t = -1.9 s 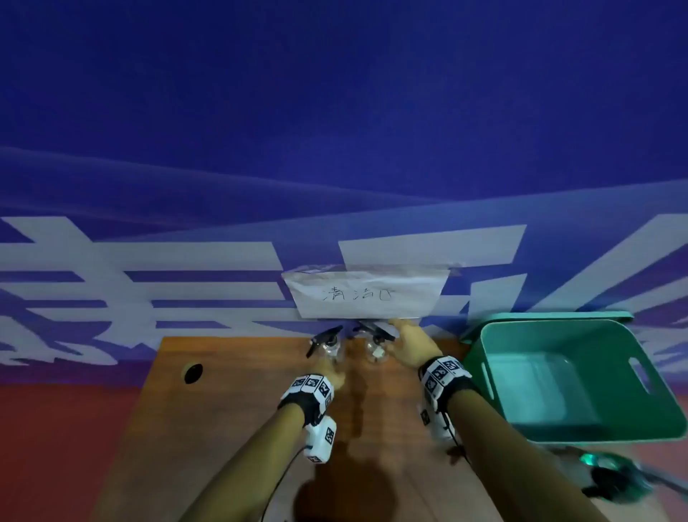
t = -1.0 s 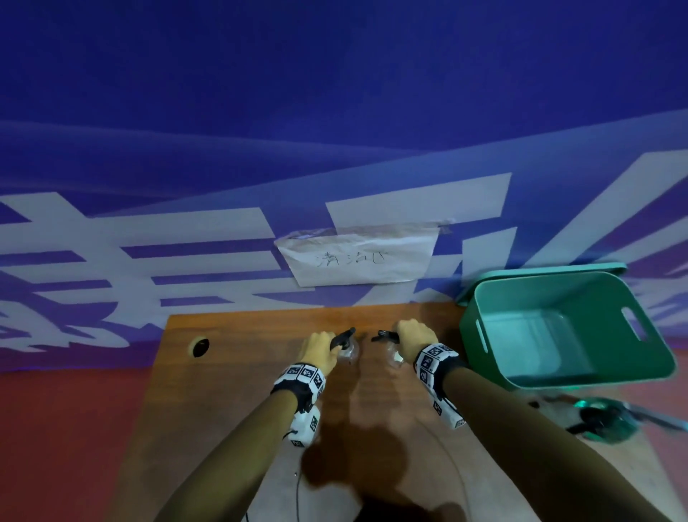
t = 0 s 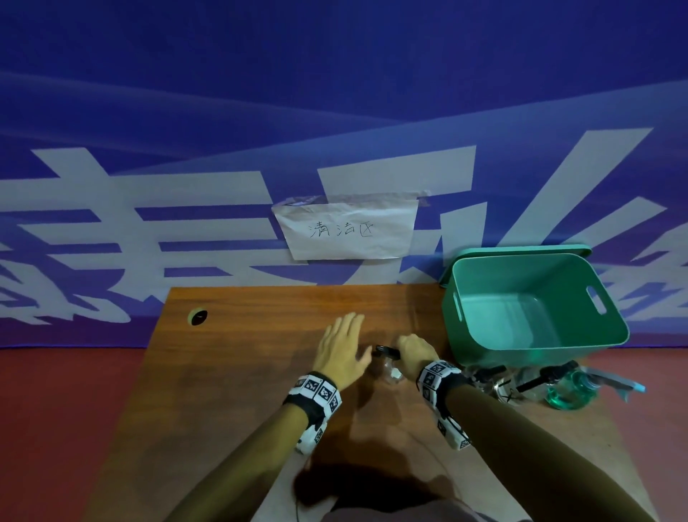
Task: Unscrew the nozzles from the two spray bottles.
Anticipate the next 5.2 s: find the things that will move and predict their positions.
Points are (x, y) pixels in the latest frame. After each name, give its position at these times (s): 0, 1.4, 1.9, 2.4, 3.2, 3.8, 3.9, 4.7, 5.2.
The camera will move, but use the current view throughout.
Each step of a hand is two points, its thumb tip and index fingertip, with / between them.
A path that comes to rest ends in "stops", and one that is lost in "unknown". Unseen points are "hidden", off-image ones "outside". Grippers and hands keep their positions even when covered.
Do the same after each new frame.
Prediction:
small clear spray bottle with black nozzle: hidden (344, 359) (344, 359) (344, 359) (344, 359) (344, 359) (344, 359) (330, 363) (329, 361)
left hand: (372, 347)/(362, 320) (389, 385)/(386, 381) (381, 385)/(385, 383) (396, 383)/(387, 379) (382, 384)/(387, 376) (359, 392)/(361, 398) (356, 392)/(354, 401) (334, 385)/(332, 375) (339, 375)/(336, 374)
right hand: (397, 361)/(398, 354) (404, 365)/(399, 358) (399, 366)/(398, 354) (405, 362)/(402, 348) (398, 366)/(399, 351) (388, 365)/(399, 350) (384, 366)/(397, 343) (340, 360)/(341, 357) (341, 355)/(341, 352)

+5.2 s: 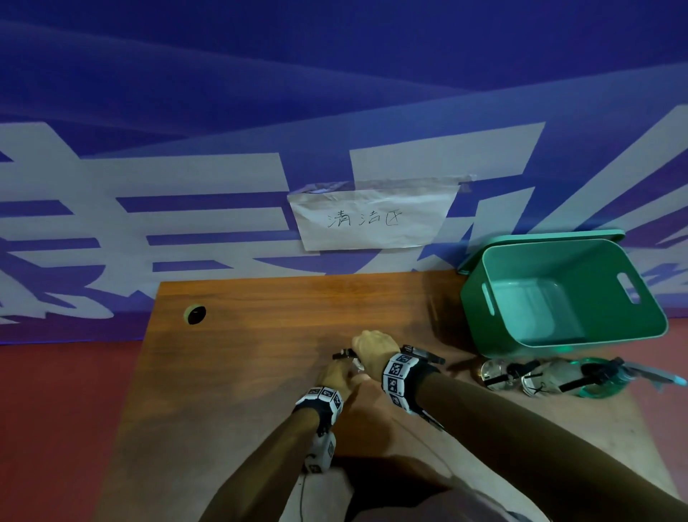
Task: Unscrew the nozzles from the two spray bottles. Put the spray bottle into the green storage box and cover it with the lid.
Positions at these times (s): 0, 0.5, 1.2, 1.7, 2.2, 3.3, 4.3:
small clear spray bottle with black nozzle: (350, 361) (352, 361) (353, 362) (354, 362) (355, 362) (371, 365) (548, 333)
small clear spray bottle with black nozzle: (424, 357) (424, 357) (424, 357) (424, 357) (424, 357) (423, 365) outside
left hand: (362, 375)/(358, 375) (363, 375)/(356, 370) (366, 378)/(358, 375) (357, 379)/(356, 377) (363, 377)/(361, 373) (370, 378)/(364, 320) (533, 325)/(525, 316)
right hand: (366, 356)/(365, 353) (372, 363)/(365, 359) (374, 363)/(367, 362) (375, 364)/(367, 358) (365, 363)/(366, 357) (421, 369)/(431, 364) (654, 328)/(645, 318)

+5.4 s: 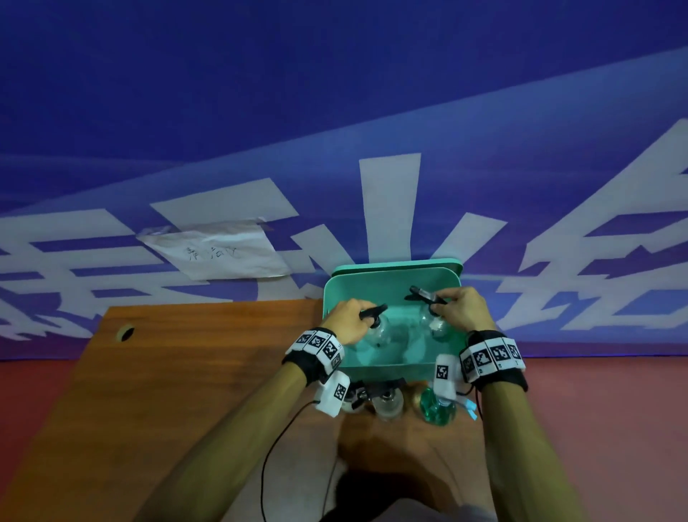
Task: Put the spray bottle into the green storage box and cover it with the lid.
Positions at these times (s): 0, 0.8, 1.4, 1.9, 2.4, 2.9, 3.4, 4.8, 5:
small clear spray bottle with black nozzle: (432, 313) (414, 325) (411, 322) (406, 316) (406, 316) (406, 316) (406, 316) hidden hidden
green storage box lid: (396, 265) (396, 265) (396, 265) (396, 265) (396, 264) (398, 252) (396, 257) (398, 306) (398, 308)
left hand: (372, 318)/(382, 315) (367, 325)/(373, 327) (368, 322)/(366, 310) (358, 280)/(348, 273) (337, 268)/(336, 266) (332, 256)/(331, 263) (317, 246)/(325, 259) (334, 351)/(324, 340) (335, 355)/(325, 342)
right hand: (434, 308)/(431, 300) (413, 327)/(412, 318) (414, 324)/(412, 314) (423, 272)/(430, 273) (429, 259)/(424, 271) (434, 240)/(432, 245) (444, 246)/(441, 255) (473, 336)/(480, 337) (474, 338)/(481, 340)

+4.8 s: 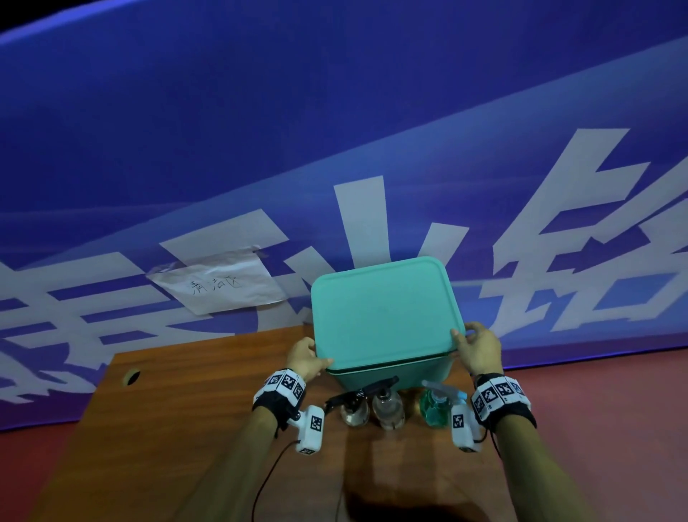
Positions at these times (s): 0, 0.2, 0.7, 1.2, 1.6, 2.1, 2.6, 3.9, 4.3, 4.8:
green storage box lid: (386, 313) (387, 315) (385, 319) (383, 319) (384, 321) (386, 322) (387, 324) (387, 327) stops
left hand: (331, 362)/(321, 352) (333, 366)/(322, 354) (331, 369)/(320, 354) (330, 368)/(319, 354) (330, 367)/(318, 353) (329, 366)/(316, 350) (330, 368)/(319, 363) (321, 306)/(318, 324) (322, 302)/(314, 311) (328, 301)/(328, 300)
right hand: (455, 331)/(463, 331) (457, 333)/(464, 335) (455, 334)/(460, 334) (455, 335)/(460, 333) (453, 335)/(460, 333) (453, 334)/(459, 334) (453, 335)/(459, 337) (435, 294)/(452, 298) (429, 290)/(443, 291) (423, 281)/(428, 277)

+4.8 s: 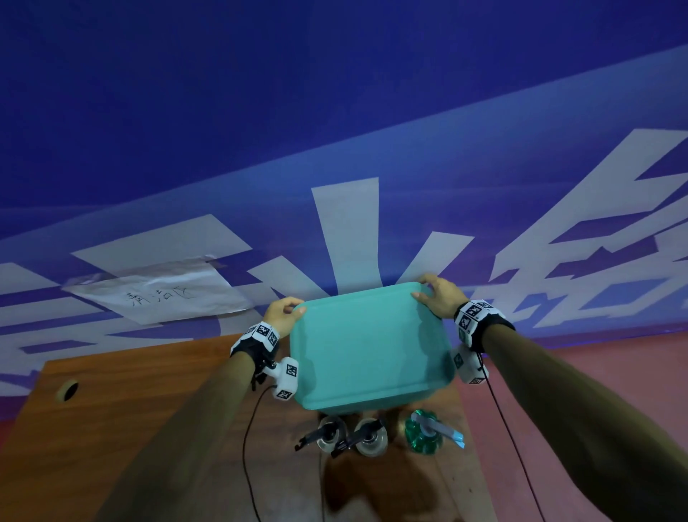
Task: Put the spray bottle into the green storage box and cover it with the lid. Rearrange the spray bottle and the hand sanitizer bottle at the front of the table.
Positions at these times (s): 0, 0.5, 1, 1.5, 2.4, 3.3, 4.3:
round clear spray bottle with black nozzle: (329, 435) (329, 435) (329, 435) (329, 435) (329, 435) (329, 435) (324, 459)
left hand: (303, 311)/(303, 309) (306, 307)/(310, 305) (308, 314)/(308, 308) (304, 337)/(292, 335) (313, 355)/(304, 358) (323, 384)/(321, 385) (302, 470)/(299, 466)
right hand: (414, 292)/(419, 285) (410, 292)/(413, 292) (409, 294)/(413, 289) (418, 304)/(434, 303) (415, 332)/(431, 322) (409, 339)/(412, 313) (365, 443)/(365, 435)

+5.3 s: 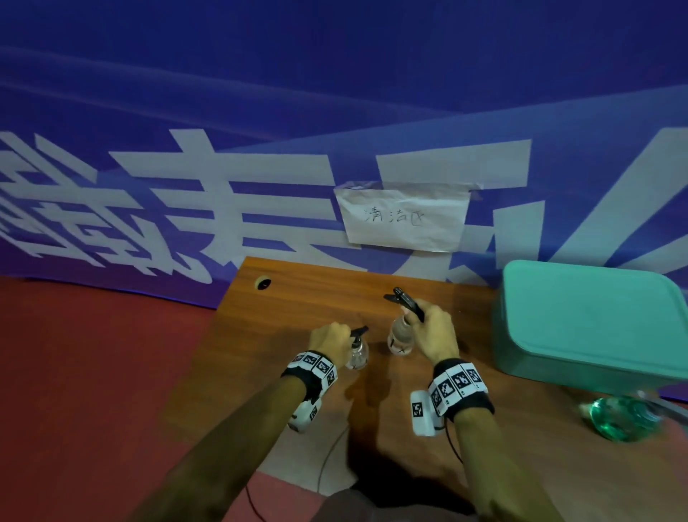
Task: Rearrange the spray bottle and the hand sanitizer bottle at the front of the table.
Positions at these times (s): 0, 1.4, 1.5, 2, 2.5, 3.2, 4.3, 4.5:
round clear spray bottle with black nozzle: (357, 350) (362, 282) (363, 279) (361, 272) (353, 269) stops
tall clear spray bottle with black nozzle: (402, 328) (378, 267) stops
green spray bottle with blue nozzle: (623, 418) (623, 418) (623, 418) (623, 418) (623, 418) (623, 418) (572, 440) (521, 426)
left hand: (348, 341)/(342, 343) (345, 264)/(351, 259) (349, 260)/(355, 256) (347, 269)/(349, 247) (368, 273)/(372, 256) (597, 378)/(597, 368) (594, 429)/(578, 428) (543, 414)/(524, 415)
right hand: (404, 309)/(403, 310) (375, 245)/(378, 251) (373, 245)/(377, 249) (372, 245)/(373, 246) (414, 269)/(420, 267) (664, 377)/(678, 373) (618, 431)/(622, 437) (562, 414)/(558, 413)

